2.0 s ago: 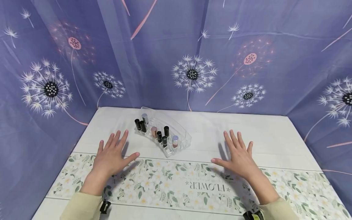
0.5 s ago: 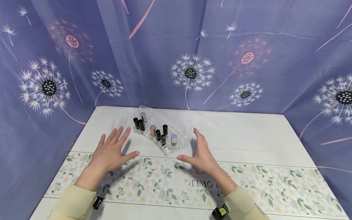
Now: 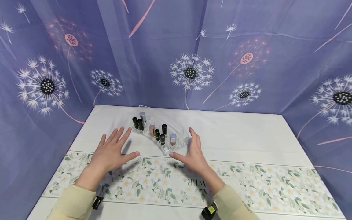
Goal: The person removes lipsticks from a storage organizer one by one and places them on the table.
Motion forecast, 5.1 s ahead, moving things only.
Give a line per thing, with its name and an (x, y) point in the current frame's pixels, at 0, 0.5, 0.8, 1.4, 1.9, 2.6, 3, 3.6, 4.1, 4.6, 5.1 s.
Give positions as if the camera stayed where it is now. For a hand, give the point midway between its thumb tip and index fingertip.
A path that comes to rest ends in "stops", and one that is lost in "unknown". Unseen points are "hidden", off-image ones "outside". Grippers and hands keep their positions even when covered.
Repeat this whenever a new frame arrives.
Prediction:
clear acrylic lipstick organizer: (161, 131) (161, 131) (161, 131) (160, 130) (160, 130) (160, 130) (160, 129) (165, 130) (170, 131) (177, 133) (182, 134)
black lipstick: (135, 123) (135, 123) (135, 123) (135, 123) (135, 123) (135, 122) (136, 123) (139, 125) (144, 128) (152, 133) (158, 137)
silver lipstick: (143, 117) (143, 117) (143, 117) (143, 117) (143, 117) (143, 116) (143, 117) (146, 118) (151, 121) (158, 124) (163, 128)
right hand: (183, 140) (179, 139) (179, 138) (177, 138) (178, 140) (177, 140) (177, 139) (182, 138) (190, 138) (198, 140) (205, 139)

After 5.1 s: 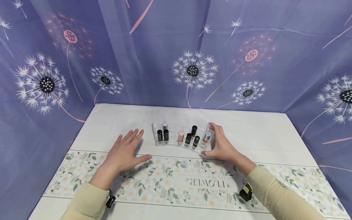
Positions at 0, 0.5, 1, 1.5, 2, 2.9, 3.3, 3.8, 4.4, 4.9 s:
clear acrylic lipstick organizer: (184, 133) (189, 133) (194, 132) stops
black lipstick: (160, 136) (166, 137) (173, 136) stops
silver lipstick: (165, 126) (170, 128) (177, 126) stops
right hand: (207, 138) (212, 135) (218, 134) (219, 133) (221, 132) (222, 134) stops

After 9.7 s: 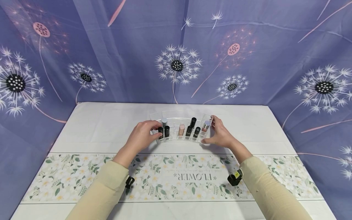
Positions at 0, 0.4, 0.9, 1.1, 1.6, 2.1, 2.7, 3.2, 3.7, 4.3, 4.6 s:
black lipstick: (161, 133) (161, 132) (161, 132) (161, 132) (158, 130) (151, 130) (143, 143) (139, 150) (138, 153) stops
left hand: (164, 131) (165, 131) (165, 131) (165, 130) (162, 127) (154, 128) (146, 140) (142, 147) (141, 151) stops

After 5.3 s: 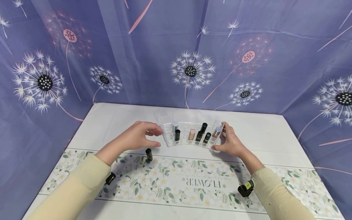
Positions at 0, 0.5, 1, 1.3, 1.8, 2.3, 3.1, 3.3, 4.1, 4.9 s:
left hand: (163, 140) (171, 131) (177, 125) (179, 124) (180, 124) (179, 125) (179, 126) (179, 126) stops

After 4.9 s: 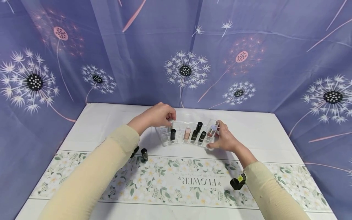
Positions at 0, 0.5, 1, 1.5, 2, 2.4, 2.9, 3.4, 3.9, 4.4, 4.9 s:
silver lipstick: (170, 124) (167, 126) (165, 134) (164, 141) (164, 148) (162, 151) (159, 154) stops
left hand: (173, 123) (171, 123) (168, 130) (168, 137) (167, 145) (165, 150) (162, 153) (161, 154) (165, 152) (168, 142) (174, 132)

